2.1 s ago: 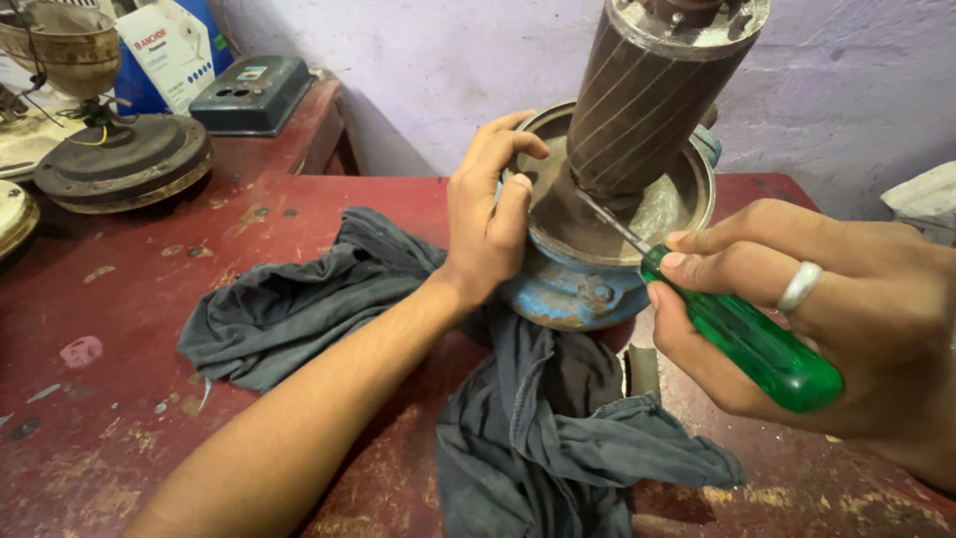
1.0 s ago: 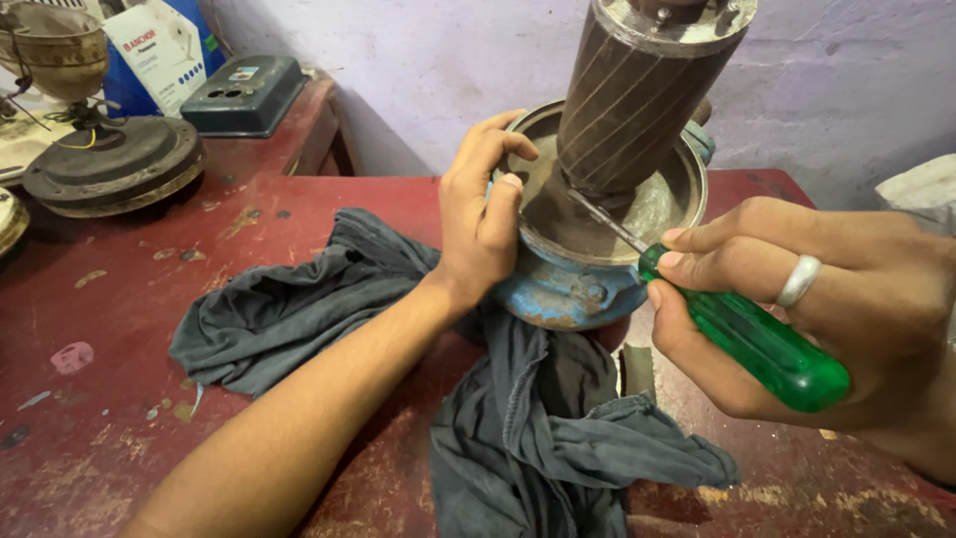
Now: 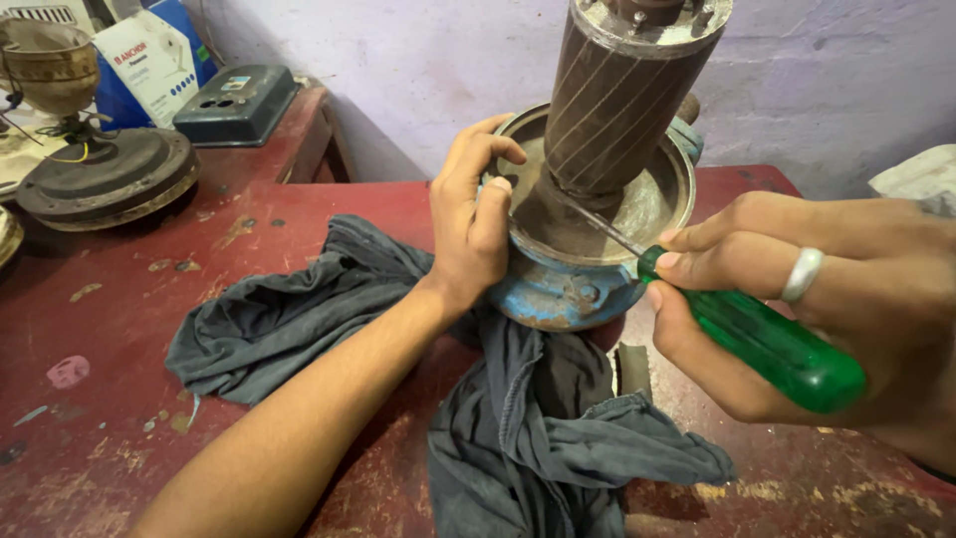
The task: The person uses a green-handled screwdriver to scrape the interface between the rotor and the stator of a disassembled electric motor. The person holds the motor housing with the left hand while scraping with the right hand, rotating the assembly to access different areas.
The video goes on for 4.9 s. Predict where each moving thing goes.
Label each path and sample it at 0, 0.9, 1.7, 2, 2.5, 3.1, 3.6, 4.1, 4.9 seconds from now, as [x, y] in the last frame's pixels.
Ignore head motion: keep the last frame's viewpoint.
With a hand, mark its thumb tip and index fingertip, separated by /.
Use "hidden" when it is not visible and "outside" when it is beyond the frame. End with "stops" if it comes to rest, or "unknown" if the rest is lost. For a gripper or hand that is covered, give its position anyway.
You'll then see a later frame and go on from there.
green-handled screwdriver: [714, 311] [693, 311] [689, 298] [687, 293] [660, 307] [707, 295] [710, 282] [734, 281] [690, 287]
right hand: [608, 275]/[635, 240] [638, 268]/[669, 262] [643, 275]/[672, 260] [639, 269]/[667, 254] [620, 290]/[647, 273] [679, 309]/[691, 295] [633, 284]/[659, 253] [699, 286]/[727, 268] [663, 278]/[685, 253]

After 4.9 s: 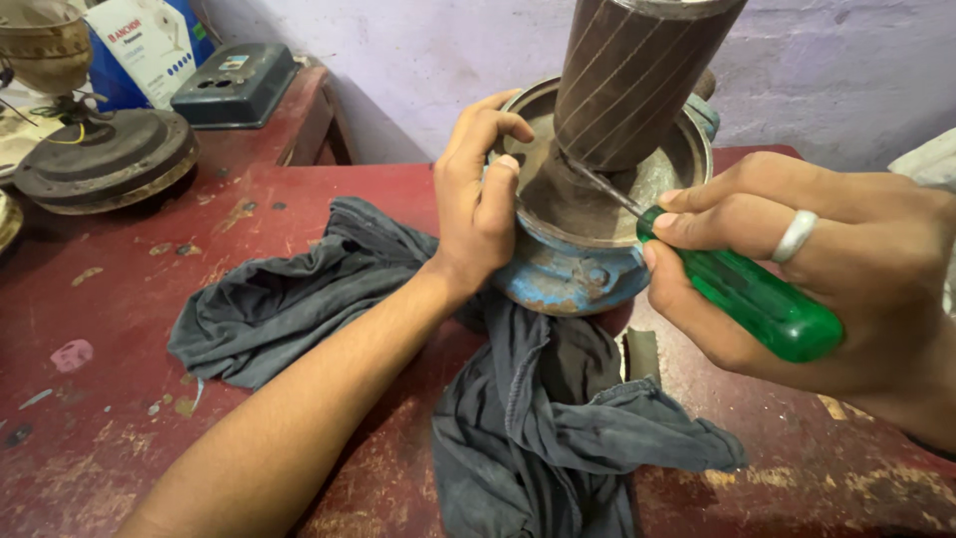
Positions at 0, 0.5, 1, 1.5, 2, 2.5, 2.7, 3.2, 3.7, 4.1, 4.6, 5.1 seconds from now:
green-handled screwdriver: [705, 269] [714, 283] [707, 284] [703, 281] [706, 288] [694, 283] [701, 274] [706, 287] [695, 287] stops
right hand: [676, 260]/[700, 233] [641, 255]/[672, 231] [667, 263]/[705, 248] [658, 254]/[690, 241] [649, 253]/[687, 242] [643, 248]/[674, 243] [656, 254]/[690, 241] [651, 251]/[689, 241] [646, 248]/[672, 243] [641, 256]/[678, 247] [642, 251]/[671, 236] [631, 248]/[663, 234]

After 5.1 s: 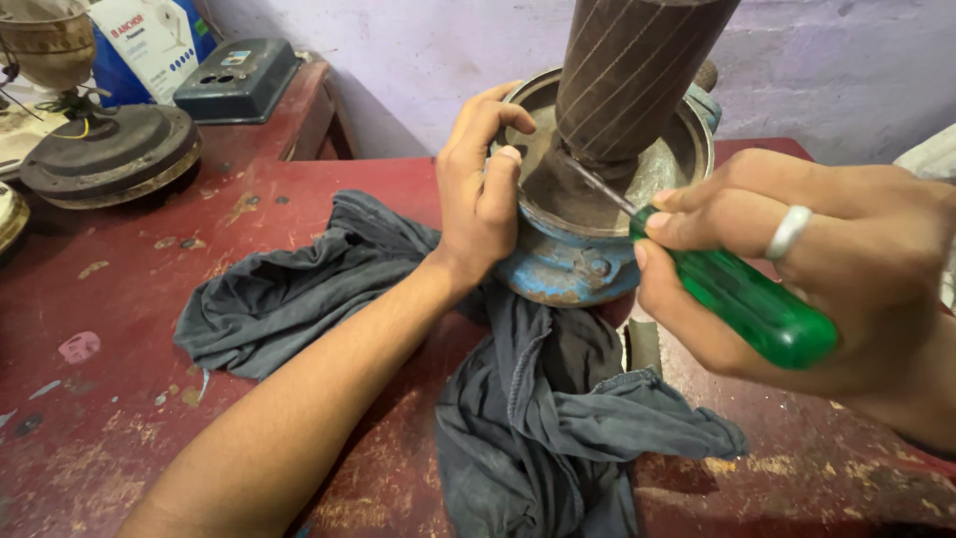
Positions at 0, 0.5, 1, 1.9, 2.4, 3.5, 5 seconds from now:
green-handled screwdriver: [699, 271] [709, 269] [715, 262] [705, 264] [701, 267] [717, 247] [701, 247]
right hand: [635, 235]/[669, 220] [656, 238]/[684, 220] [663, 238]/[694, 223] [658, 234]/[689, 225] [655, 238]/[679, 223] [659, 225]/[696, 209] [652, 233]/[685, 215]

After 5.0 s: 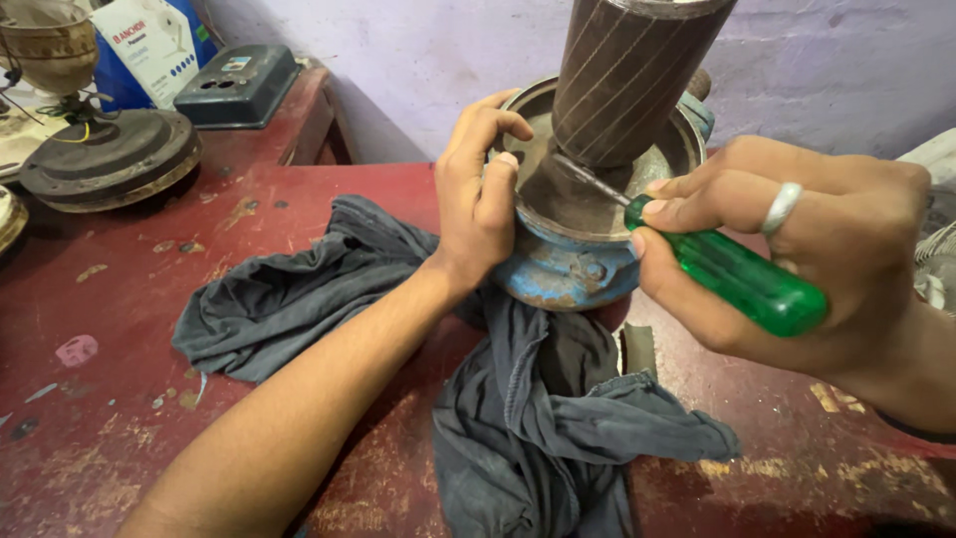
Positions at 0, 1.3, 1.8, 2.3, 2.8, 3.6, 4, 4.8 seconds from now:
green-handled screwdriver: [692, 248] [773, 204] [781, 175] [781, 182] [784, 201] [793, 161] [807, 146] [801, 142]
right hand: [645, 235]/[676, 217] [720, 215]/[737, 196] [743, 182]/[716, 171] [733, 195]/[711, 180] [744, 220]/[719, 206] [779, 186]/[769, 156] [791, 164]/[772, 137] [788, 155]/[764, 142]

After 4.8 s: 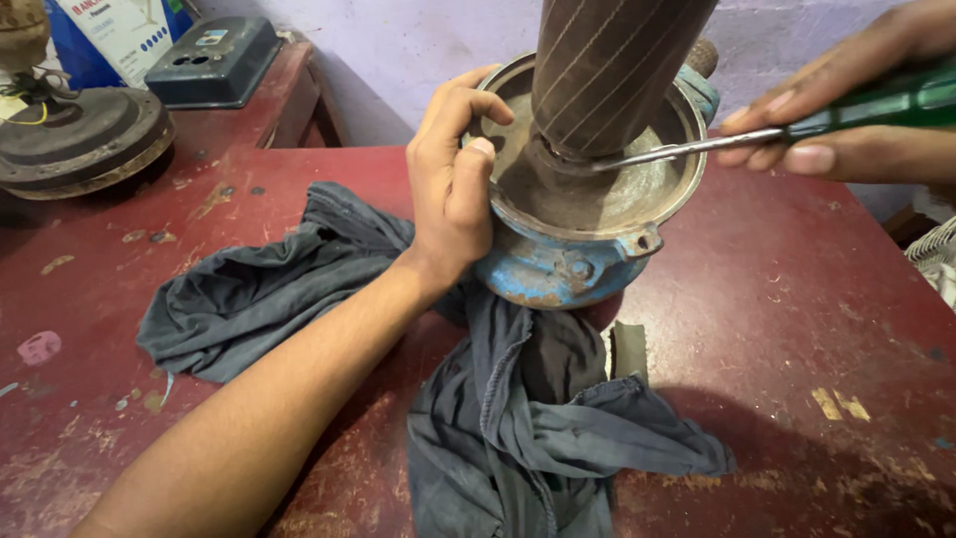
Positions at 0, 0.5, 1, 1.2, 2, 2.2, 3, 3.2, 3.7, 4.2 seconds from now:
green-handled screwdriver: [814, 127] [805, 122] [803, 117] [818, 114] [792, 125] [805, 122] [781, 137] [802, 131] [783, 135] [782, 143]
right hand: [799, 142]/[771, 127] [809, 138]/[780, 119] [813, 141]/[782, 123] [787, 123]/[749, 102] [793, 124]/[783, 102] [800, 134]/[784, 108] [803, 158]/[771, 138] [782, 136]/[751, 117] [778, 153]/[747, 141] [768, 159]/[739, 147]

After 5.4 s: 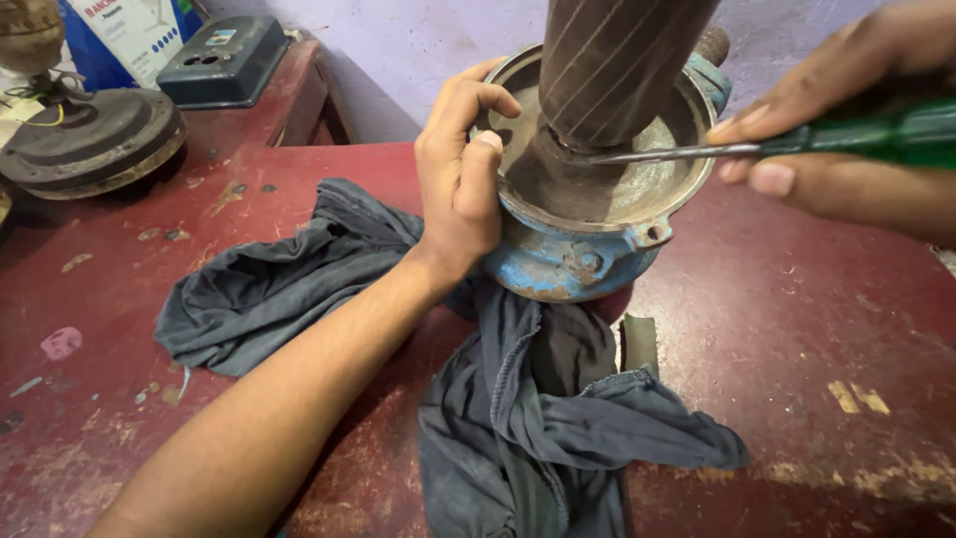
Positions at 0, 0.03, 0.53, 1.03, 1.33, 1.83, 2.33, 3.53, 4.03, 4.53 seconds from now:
green-handled screwdriver: [799, 142] [803, 141] [770, 152] [791, 150] [788, 150] [768, 152] [776, 155] [785, 152] [794, 151] [786, 154]
right hand: [748, 161]/[757, 139] [750, 159]/[758, 136] [725, 162]/[732, 154] [735, 166]/[740, 147] [728, 164]/[734, 142] [734, 170]/[749, 147] [720, 169]/[738, 146] [730, 167]/[736, 158] [733, 169]/[740, 163] [732, 170]/[732, 151]

